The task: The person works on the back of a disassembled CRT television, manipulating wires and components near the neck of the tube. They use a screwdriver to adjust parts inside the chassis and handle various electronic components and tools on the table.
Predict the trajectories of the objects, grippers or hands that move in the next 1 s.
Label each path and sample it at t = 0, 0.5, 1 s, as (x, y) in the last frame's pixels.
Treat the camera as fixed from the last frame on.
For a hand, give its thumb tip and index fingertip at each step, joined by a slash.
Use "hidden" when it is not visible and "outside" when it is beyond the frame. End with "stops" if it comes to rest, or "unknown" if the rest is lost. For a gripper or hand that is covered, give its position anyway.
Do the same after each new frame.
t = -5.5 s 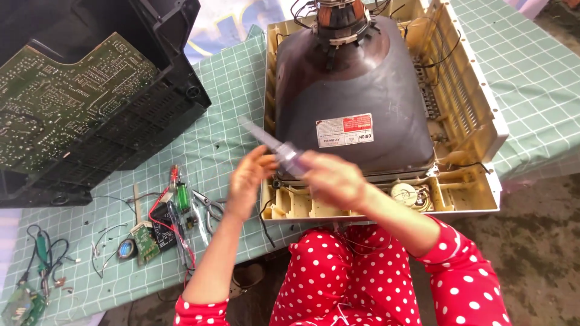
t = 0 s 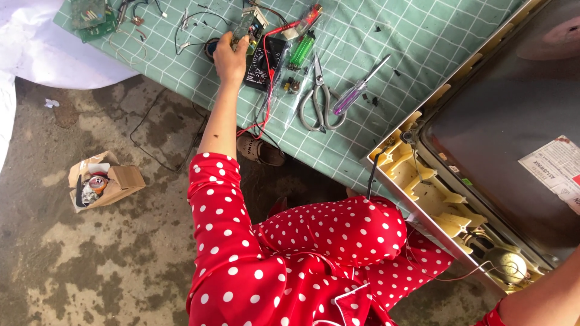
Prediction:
left hand: (248, 35)/(231, 32) (255, 74)/(235, 61) (301, 85)/(295, 67)

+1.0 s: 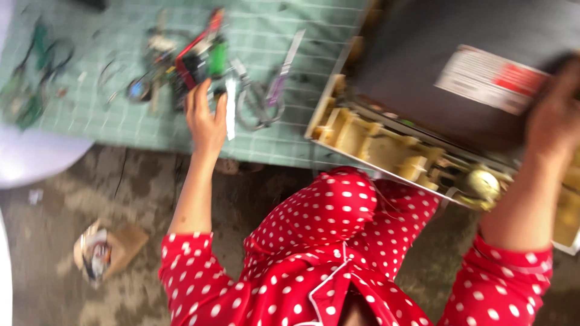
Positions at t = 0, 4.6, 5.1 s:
clear plastic bag of small parts: (223, 95) (282, 56) (282, 56)
left hand: (222, 95)/(208, 82) (259, 69)/(255, 70) (246, 59)/(241, 57)

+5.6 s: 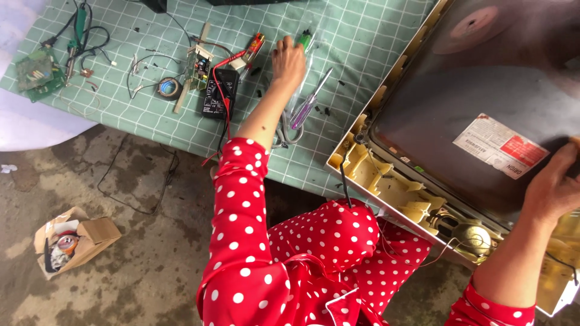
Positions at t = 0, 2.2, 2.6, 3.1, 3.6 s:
green lighter: (304, 40) (275, 88) (402, 140) (410, 142) (409, 139)
left hand: (299, 56)/(299, 51) (286, 103)/(281, 98) (398, 152)/(392, 140) (414, 154)/(404, 147) (413, 153)/(401, 148)
right hand: (576, 147)/(572, 142) (566, 143)/(562, 138) (441, 140)/(397, 123) (429, 128)/(399, 131) (426, 128)/(399, 131)

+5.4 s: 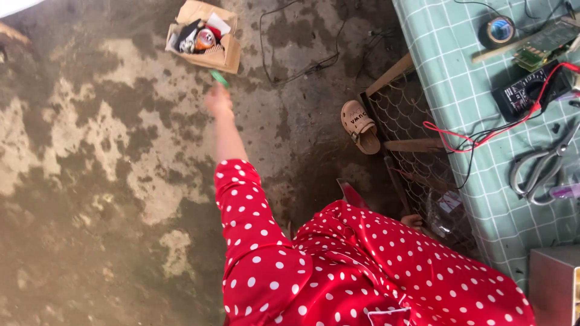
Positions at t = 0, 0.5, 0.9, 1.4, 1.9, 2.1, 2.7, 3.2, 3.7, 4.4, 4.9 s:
green lighter: (218, 78) (196, 48) (196, 48) (196, 48) hidden hidden hidden hidden hidden hidden hidden
left hand: (216, 80)/(223, 89) (286, 107)/(286, 106) (459, 78)/(469, 69) (543, 90)/(541, 86) (544, 102)/(546, 96) outside outside outside outside outside outside

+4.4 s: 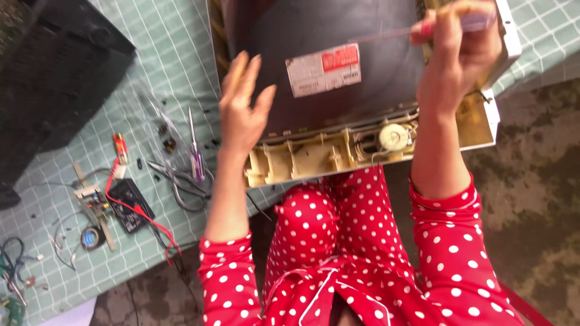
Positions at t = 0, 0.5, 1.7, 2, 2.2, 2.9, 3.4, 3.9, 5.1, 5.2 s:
screwdriver with red and clear purple handle: (424, 29) (417, 148) (465, 172) (483, 175) (480, 176) (460, 193) (454, 203) (464, 184) (451, 134) (449, 134)
opened CRT television in cream housing: (349, 63) (349, 63) (349, 63) (349, 63) (349, 63) (349, 63) (349, 63) (349, 63) (325, 95) (326, 97)
left hand: (270, 86)/(256, 59) (236, 158)/(225, 144) (234, 160)/(226, 142) (232, 160)/(224, 143) (231, 159)/(226, 144) (228, 160)/(222, 148) (228, 161)/(224, 150) (227, 159)/(218, 146) (335, 180)/(324, 165) (335, 181)/(323, 167)
right hand: (450, 8)/(444, 18) (437, 142)/(434, 141) (495, 178)/(478, 169) (510, 182)/(492, 172) (513, 187)/(494, 175) (490, 208)/(476, 191) (487, 223)/(468, 202) (493, 198)/(482, 184) (470, 140)/(461, 135) (469, 141)/(460, 136)

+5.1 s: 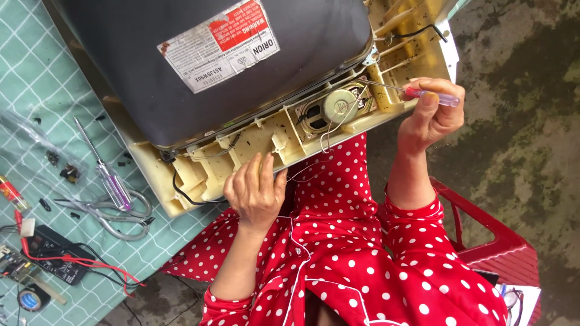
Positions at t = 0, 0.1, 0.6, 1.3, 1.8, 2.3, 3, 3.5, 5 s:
screwdriver with red and clear purple handle: (410, 91) (407, 92) (395, 105) (426, 96) (420, 84) (419, 81) (427, 75) (423, 77) (421, 115)
opened CRT television in cream housing: (249, 59) (250, 60) (250, 71) (248, 76) (246, 51) (244, 35) stops
left hand: (287, 171)/(270, 156) (288, 169)/(270, 156) (286, 167)/(273, 158) (295, 167)/(270, 153) (337, 143)/(322, 130) (367, 101)/(359, 92) (346, 98)/(346, 96) (347, 97)/(346, 97) (357, 102)/(358, 95)
right hand: (433, 98)/(421, 89) (432, 101)/(420, 91) (422, 96)/(413, 98) (456, 90)/(442, 85) (445, 71)/(429, 76) (435, 71)/(431, 70) (446, 59)/(458, 46) (444, 60)/(459, 45) (440, 106)/(447, 111)

